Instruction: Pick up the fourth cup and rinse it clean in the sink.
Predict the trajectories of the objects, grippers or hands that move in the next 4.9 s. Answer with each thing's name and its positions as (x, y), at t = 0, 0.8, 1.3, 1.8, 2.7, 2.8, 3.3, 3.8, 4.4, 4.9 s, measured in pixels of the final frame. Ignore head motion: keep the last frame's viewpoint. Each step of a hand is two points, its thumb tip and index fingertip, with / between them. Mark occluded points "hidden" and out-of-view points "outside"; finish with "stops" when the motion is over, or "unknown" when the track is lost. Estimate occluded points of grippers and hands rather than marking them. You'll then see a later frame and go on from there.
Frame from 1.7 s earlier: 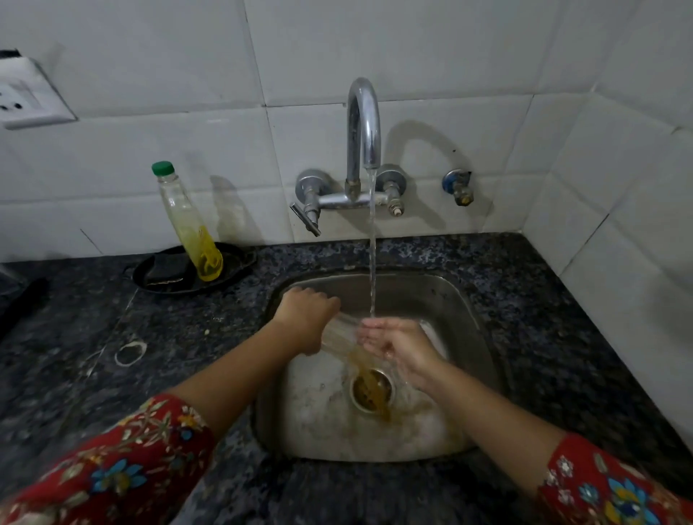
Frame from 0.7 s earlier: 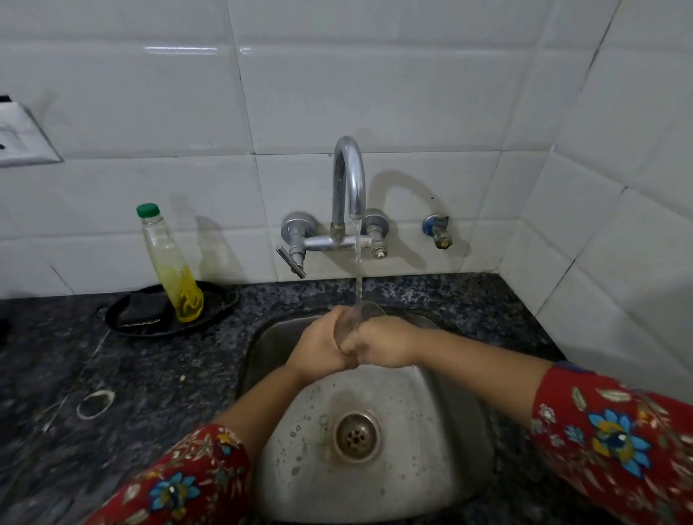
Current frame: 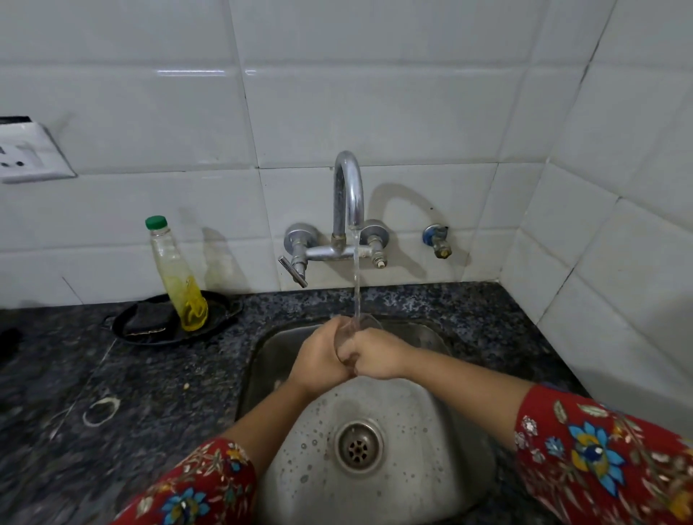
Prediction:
clear drinking glass: (356, 336) (345, 370) (342, 364) (342, 344) (336, 353) (334, 357) (352, 360) (342, 348) (339, 318) (359, 345)
left hand: (365, 361)/(360, 328) (341, 408)/(344, 357) (335, 402)/(336, 368) (360, 368)/(352, 331) (364, 360)/(361, 335) (361, 360)/(362, 348) (373, 349)/(381, 324) (330, 325)/(368, 337) (358, 305)/(344, 312) (361, 305)/(369, 313)
right hand: (364, 363)/(361, 379) (359, 401)/(338, 393) (365, 357)/(346, 374) (344, 307)/(344, 327) (348, 300)/(349, 327) (349, 302)/(349, 333) (356, 286)/(354, 309) (353, 367)/(352, 324) (348, 354)/(358, 341) (355, 377)/(347, 374)

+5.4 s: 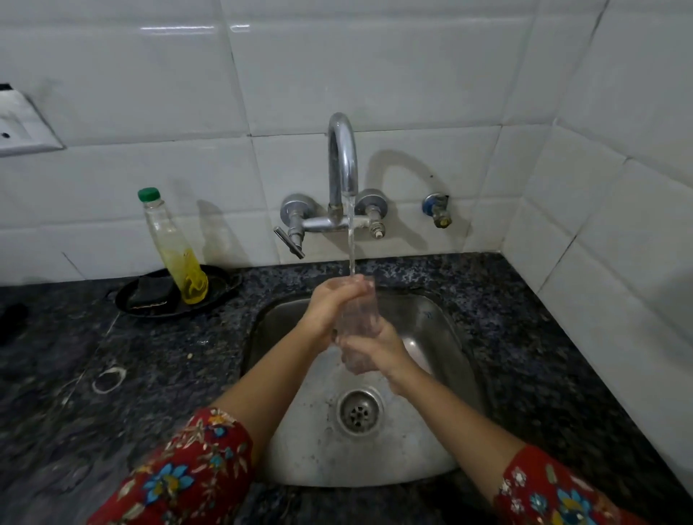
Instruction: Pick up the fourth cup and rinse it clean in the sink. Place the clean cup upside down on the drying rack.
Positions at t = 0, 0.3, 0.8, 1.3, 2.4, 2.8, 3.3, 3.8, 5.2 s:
clear drinking glass: (358, 325) (360, 331) (339, 325) (349, 308) (345, 326) (352, 345) (378, 372) (381, 387) outside
left hand: (372, 285)/(371, 285) (372, 285)/(368, 290) (313, 310)/(344, 323) (332, 273)/(345, 288) (296, 232)/(275, 224) (315, 252)/(307, 235) (336, 370)/(344, 373) (351, 408)/(370, 417) outside
right hand: (334, 341)/(339, 328) (343, 339)/(338, 333) (329, 304)/(350, 298) (350, 345)/(370, 311) (323, 354)/(344, 319) (335, 362)/(351, 336) (384, 387)/(392, 351) (368, 397)/(389, 353) outside

